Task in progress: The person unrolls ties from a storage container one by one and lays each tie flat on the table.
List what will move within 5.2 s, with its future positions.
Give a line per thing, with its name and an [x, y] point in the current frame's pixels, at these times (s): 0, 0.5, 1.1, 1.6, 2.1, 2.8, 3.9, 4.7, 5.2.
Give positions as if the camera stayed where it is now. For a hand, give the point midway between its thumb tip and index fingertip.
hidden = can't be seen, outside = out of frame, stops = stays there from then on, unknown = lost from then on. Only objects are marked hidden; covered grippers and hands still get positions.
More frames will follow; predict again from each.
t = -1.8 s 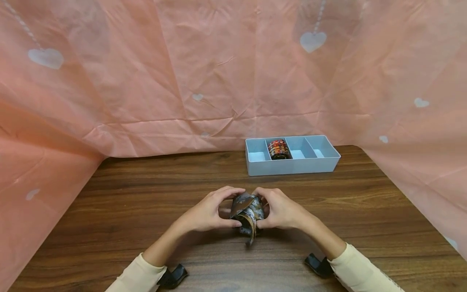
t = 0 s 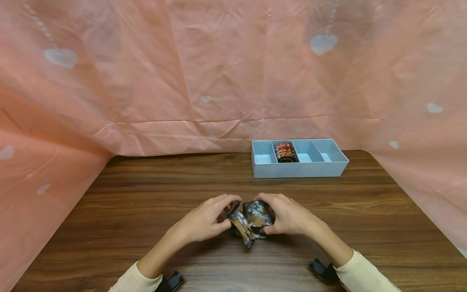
brown floral tie: [250, 219] [249, 220] [246, 218] [243, 218] [239, 218] [236, 221] stops
left hand: [240, 210] [231, 212] [230, 200] [228, 200] [221, 200] [214, 210] [212, 217] stops
right hand: [262, 217] [261, 214] [257, 213] [256, 212] [257, 214] [257, 214] [259, 212] [265, 210] [269, 211]

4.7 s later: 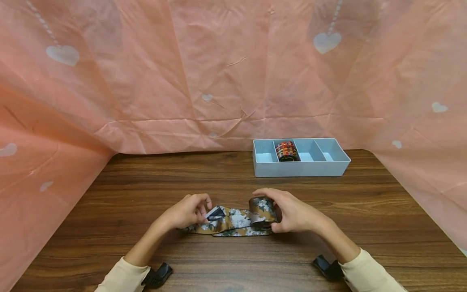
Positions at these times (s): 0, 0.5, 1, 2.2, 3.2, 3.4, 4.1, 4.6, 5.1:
right hand: [266, 209] [270, 210] [273, 211] [273, 212] [276, 210] stops

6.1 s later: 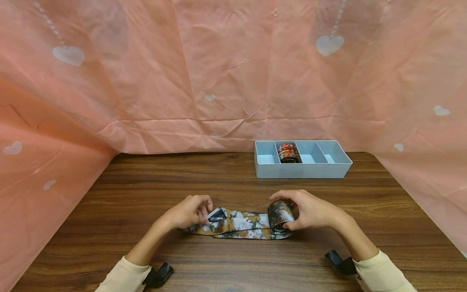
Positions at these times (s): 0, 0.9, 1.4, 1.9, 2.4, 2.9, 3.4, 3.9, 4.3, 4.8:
right hand: [280, 213] [286, 213] [289, 212] [292, 216] [287, 219] [286, 217] [289, 216] [291, 214] stops

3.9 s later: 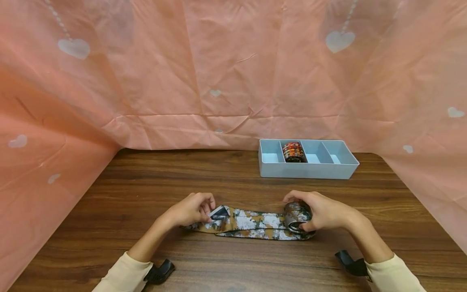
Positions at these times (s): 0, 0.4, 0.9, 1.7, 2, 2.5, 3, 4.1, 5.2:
right hand: [295, 215] [296, 215] [298, 214] [301, 215] [300, 215] [303, 213] [306, 214] [306, 221] [311, 219]

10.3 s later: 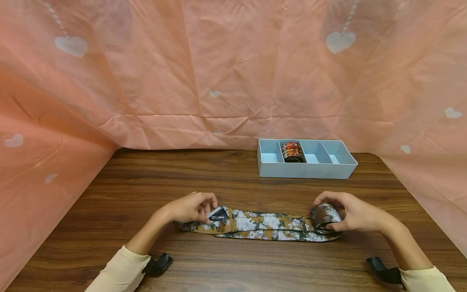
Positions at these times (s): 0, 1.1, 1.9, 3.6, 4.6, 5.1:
right hand: [325, 217] [327, 220] [328, 221] [336, 221] stops

